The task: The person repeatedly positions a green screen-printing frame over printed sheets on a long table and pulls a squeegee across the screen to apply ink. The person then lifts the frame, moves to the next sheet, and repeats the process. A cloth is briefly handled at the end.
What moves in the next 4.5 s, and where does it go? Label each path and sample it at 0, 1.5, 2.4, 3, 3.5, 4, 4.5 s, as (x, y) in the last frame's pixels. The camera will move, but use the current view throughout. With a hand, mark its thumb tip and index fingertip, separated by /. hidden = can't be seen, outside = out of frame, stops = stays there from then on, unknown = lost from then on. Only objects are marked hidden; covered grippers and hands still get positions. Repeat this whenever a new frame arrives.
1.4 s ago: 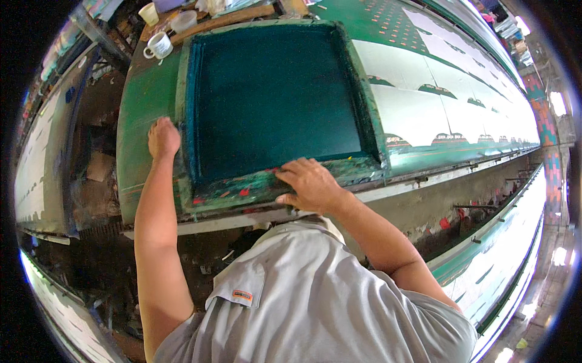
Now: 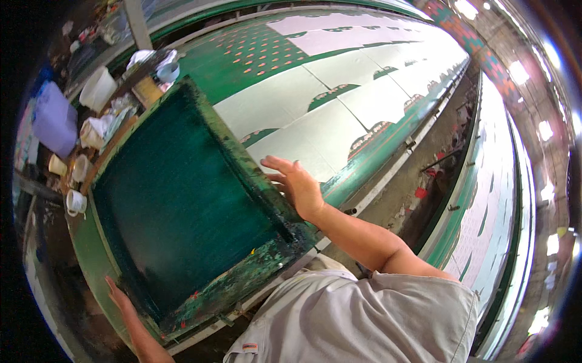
green screen-printing frame: (182, 204) (357, 93) (345, 102) (358, 101) (356, 101) (349, 98) (345, 102)
paint-stained squeegee: (235, 284) (391, 144) (395, 136) (391, 139) (357, 103) (313, 59) (308, 57)
left hand: (106, 276)/(106, 277) (281, 128)/(277, 145) (294, 128)/(295, 149) (309, 118)/(299, 131) (308, 124)/(302, 134) (308, 130)/(307, 145) (306, 134)/(304, 147)
right hand: (295, 160)/(267, 158) (407, 83)/(395, 81) (408, 135)/(400, 130) (401, 135)/(391, 131) (366, 102)/(355, 97) (319, 62)/(308, 58) (313, 57)/(305, 54)

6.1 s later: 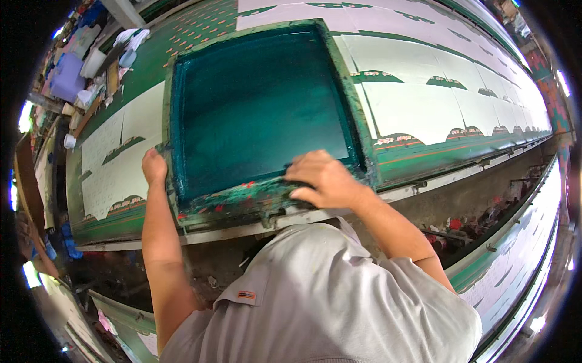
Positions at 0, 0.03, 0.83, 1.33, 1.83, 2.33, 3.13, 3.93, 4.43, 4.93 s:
green screen-printing frame: (262, 118) (262, 116) (258, 108) (279, 100) (381, 80) (448, 89) (462, 103) (450, 98) (454, 95) (447, 92)
paint-stained squeegee: (273, 191) (275, 190) (272, 192) (284, 190) (393, 153) (461, 146) (475, 148) (469, 136) (468, 145) (448, 79)
left hand: (153, 147)/(154, 148) (151, 148)/(152, 149) (152, 146)/(158, 159) (146, 141)/(156, 157) (207, 80)/(221, 94) (353, 72)/(360, 86) (395, 83)/(389, 92) (402, 88)/(397, 99) (412, 87)/(401, 92) (404, 92)/(390, 95)
right hand: (295, 196)/(292, 174) (309, 185)/(305, 162) (393, 109)/(379, 102) (396, 91)/(374, 80) (460, 79)/(444, 71) (491, 97)/(479, 92) (499, 105)/(491, 98) (476, 139)/(469, 131) (478, 145)/(472, 136) (453, 81)/(447, 73)

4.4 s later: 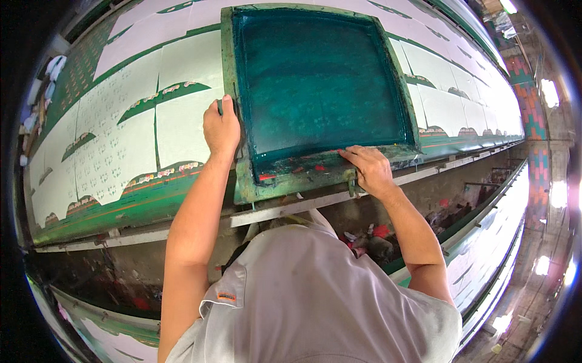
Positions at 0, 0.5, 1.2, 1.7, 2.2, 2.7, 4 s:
green screen-printing frame: (318, 91) (319, 88) (316, 83) (317, 87) (319, 90) (323, 90) (332, 86)
paint-stained squeegee: (338, 163) (319, 71) (307, 16) (307, 22) (324, 102) (336, 161) (338, 172)
left hand: (226, 96)/(226, 103) (217, 105)/(213, 110) (210, 115)/(208, 121) (210, 106)/(214, 121) (209, 97)/(212, 109) (210, 94)/(209, 98) (185, 105)/(188, 123)
right hand: (359, 164)/(344, 151) (332, 71)/(318, 61) (317, 18)/(305, 10) (314, 23)/(302, 15) (343, 101)/(326, 92) (347, 177)/(340, 155) (399, 115)/(403, 101)

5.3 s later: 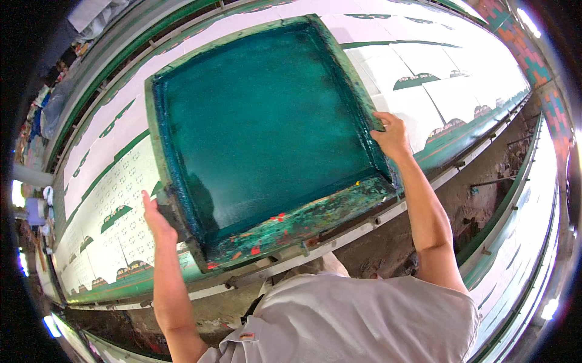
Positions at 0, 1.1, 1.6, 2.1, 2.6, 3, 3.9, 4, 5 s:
green screen-printing frame: (268, 136) (310, 121) (306, 124) (292, 129) (309, 125) (311, 122) (310, 125) stops
paint-stained squeegee: (302, 221) (348, 202) (355, 190) (351, 199) (321, 138) (289, 67) (284, 54) (289, 65) (350, 195)
left hand: (142, 192)/(167, 191) (217, 172)/(229, 195) (231, 162)/(240, 177) (228, 162)/(239, 169) (223, 170)/(229, 175) (215, 177)/(225, 192) (212, 177)/(221, 195) (211, 175)/(221, 193) (210, 170)/(211, 171)
right hand: (371, 132)/(372, 113) (402, 161)/(397, 144) (375, 185)/(359, 179) (373, 195)/(351, 189) (333, 137)/(313, 131) (294, 70)/(278, 66) (288, 54)/(273, 52) (294, 65)/(280, 64) (347, 216)/(338, 192)

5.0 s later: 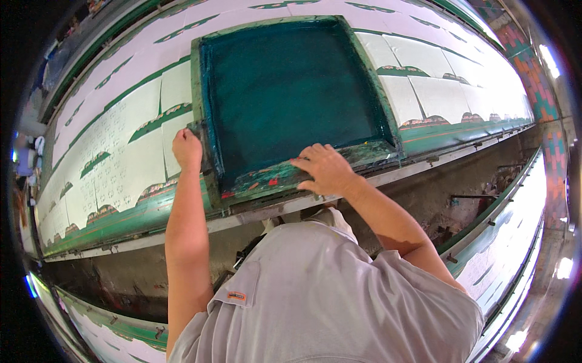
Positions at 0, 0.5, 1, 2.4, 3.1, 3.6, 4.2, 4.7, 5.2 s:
green screen-printing frame: (289, 102) (301, 92) (296, 96) (438, 79) (452, 85) (434, 89) (446, 88) (451, 90) (446, 87)
paint-stained squeegee: (309, 170) (313, 169) (313, 177) (457, 131) (469, 134) (467, 134) (464, 128) (467, 132) (444, 77)
left hand: (186, 128)/(188, 130) (172, 135)/(170, 142) (173, 135)/(173, 150) (366, 65)/(369, 79) (414, 84)/(412, 92) (408, 87)/(396, 94) (415, 84)/(401, 90) (420, 84)/(403, 84) (416, 88)/(406, 92)
right hand: (301, 187)/(295, 163) (382, 133)/(383, 119) (374, 116)/(381, 94) (469, 101)/(468, 88) (478, 110)/(478, 98) (481, 114)/(481, 104) (471, 128)/(464, 122) (473, 132)/(467, 124) (446, 80)/(441, 72)

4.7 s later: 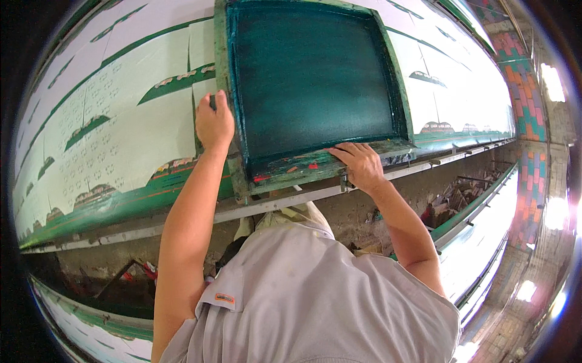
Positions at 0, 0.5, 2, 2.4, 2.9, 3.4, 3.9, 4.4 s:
green screen-printing frame: (314, 86) (313, 82) (317, 95) (319, 87) (307, 83) (324, 81) (323, 83) (378, 75)
paint-stained squeegee: (335, 161) (316, 64) (328, 109) (333, 156) (348, 159) (328, 164) (334, 169) (379, 148)
left hand: (220, 92)/(208, 95) (210, 103)/(208, 106) (205, 98)/(207, 112) (204, 96)/(203, 98) (190, 103)/(186, 108) (180, 109)/(174, 120) (174, 108)/(171, 123) (207, 68)/(201, 83)
right hand: (350, 162)/(332, 148) (321, 69)/(307, 57) (337, 112)/(324, 103) (336, 163)/(328, 144) (363, 177)/(360, 161) (392, 124)/(400, 106) (396, 118)/(402, 99) (438, 104)/(440, 87)

